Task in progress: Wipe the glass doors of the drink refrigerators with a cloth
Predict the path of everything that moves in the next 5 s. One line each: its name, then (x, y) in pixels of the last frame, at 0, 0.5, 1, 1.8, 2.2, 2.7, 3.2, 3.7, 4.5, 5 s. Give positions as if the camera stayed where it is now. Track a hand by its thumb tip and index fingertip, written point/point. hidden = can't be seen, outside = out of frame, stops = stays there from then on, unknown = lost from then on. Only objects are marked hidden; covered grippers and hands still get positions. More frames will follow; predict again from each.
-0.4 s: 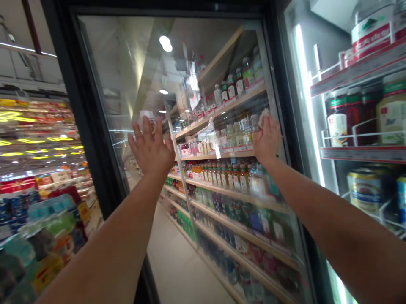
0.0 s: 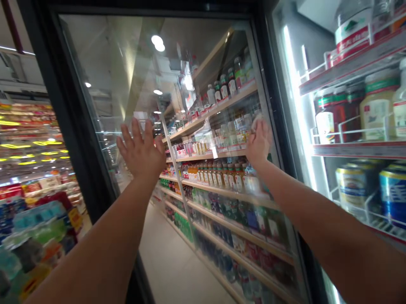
small white cloth: (257, 123) (201, 130) (209, 144) (208, 139) (186, 127) (214, 112) (217, 130) (219, 127) (152, 146) (143, 112)
black-framed glass refrigerator door: (195, 176) (190, 175) (190, 176) (192, 177) (188, 177) (194, 175) (201, 190) (204, 186) (208, 203) (202, 198)
left hand: (161, 139)/(148, 121) (161, 138)/(148, 120) (161, 139)/(148, 121) (162, 138)/(148, 120) (160, 138)/(147, 121) (160, 140)/(147, 123) (160, 140)/(149, 124) (158, 140)/(148, 121) (159, 232)/(137, 222) unknown
right hand: (247, 138)/(249, 121) (214, 142)/(207, 124) (224, 149)/(213, 134) (221, 146)/(211, 131) (198, 134)/(191, 118) (222, 125)/(217, 106) (224, 140)/(217, 123) (221, 147)/(215, 128) (165, 167)/(145, 152) (149, 139)/(136, 121)

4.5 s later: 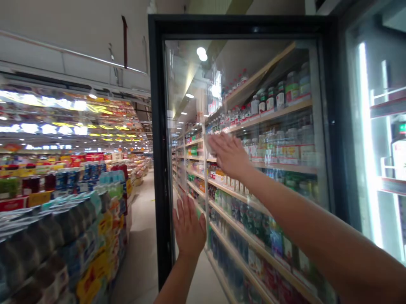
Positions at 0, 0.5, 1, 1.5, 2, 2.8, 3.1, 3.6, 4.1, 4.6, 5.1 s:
small white cloth: (210, 144) (208, 117) (193, 119) (211, 129) (209, 184) (253, 195) (291, 182) (251, 187) (189, 186) (221, 212) (222, 257)
black-framed glass refrigerator door: (244, 203) (238, 197) (233, 192) (229, 190) (232, 171) (231, 169) (230, 168) (237, 168) (242, 164) (245, 165) (243, 169)
right hand: (215, 163)/(204, 148) (207, 139)/(201, 124) (197, 133)/(188, 121) (216, 146)/(209, 133) (219, 192)/(212, 178) (262, 207)/(256, 190) (280, 198)/(284, 179) (249, 204)/(249, 184) (197, 215)/(187, 199) (230, 230)/(220, 213) (241, 267)/(230, 248)

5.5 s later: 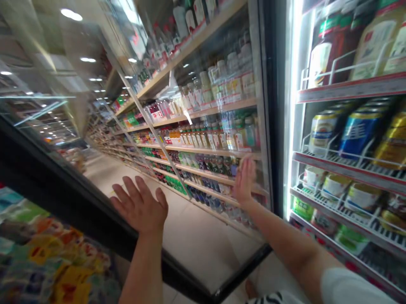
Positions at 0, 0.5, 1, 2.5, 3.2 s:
small white cloth: (245, 164) (253, 166) (254, 150) (176, 145) (167, 127)
black-framed glass refrigerator door: (174, 114) (160, 110) (161, 114) (181, 119) (178, 135)
left hand: (161, 190)/(137, 177) (159, 187)/(137, 176) (159, 183)/(139, 172) (193, 207)/(194, 197) (192, 206)/(189, 196)
right hand: (238, 177)/(244, 163) (247, 168)/(257, 157) (248, 156)/(257, 142) (185, 165)/(171, 149) (184, 138)/(166, 125)

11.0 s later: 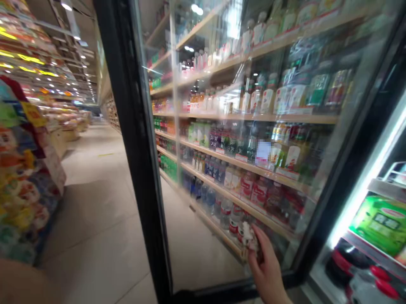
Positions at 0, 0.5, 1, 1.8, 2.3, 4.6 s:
small white cloth: (249, 237) (210, 198) (243, 119) (188, 129) (288, 138) hidden
black-framed glass refrigerator door: (244, 76) (257, 58) (255, 56) (251, 44) (245, 59) (245, 74)
right hand: (251, 248)/(252, 229) (226, 200)/(212, 189) (238, 134)/(237, 112) (200, 141)/(186, 124) (268, 152)/(274, 133) unknown

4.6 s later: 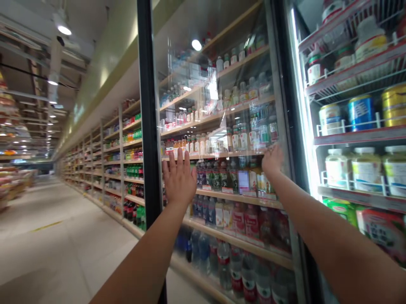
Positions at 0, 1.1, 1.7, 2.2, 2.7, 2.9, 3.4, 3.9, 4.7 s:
small white cloth: hidden (207, 168) (205, 171) (219, 166) (249, 157) (211, 174) (234, 154) (216, 162) (202, 169)
black-framed glass refrigerator door: (219, 131) (220, 133) (220, 139) (223, 137) stops
left hand: (195, 168)/(187, 152) (196, 169)/(187, 153) (195, 170)/(187, 154) (194, 170)/(187, 154) (194, 170)/(187, 153) (194, 170)/(186, 153) (194, 170)/(187, 153) (194, 170)/(187, 153) (207, 237)/(204, 218)

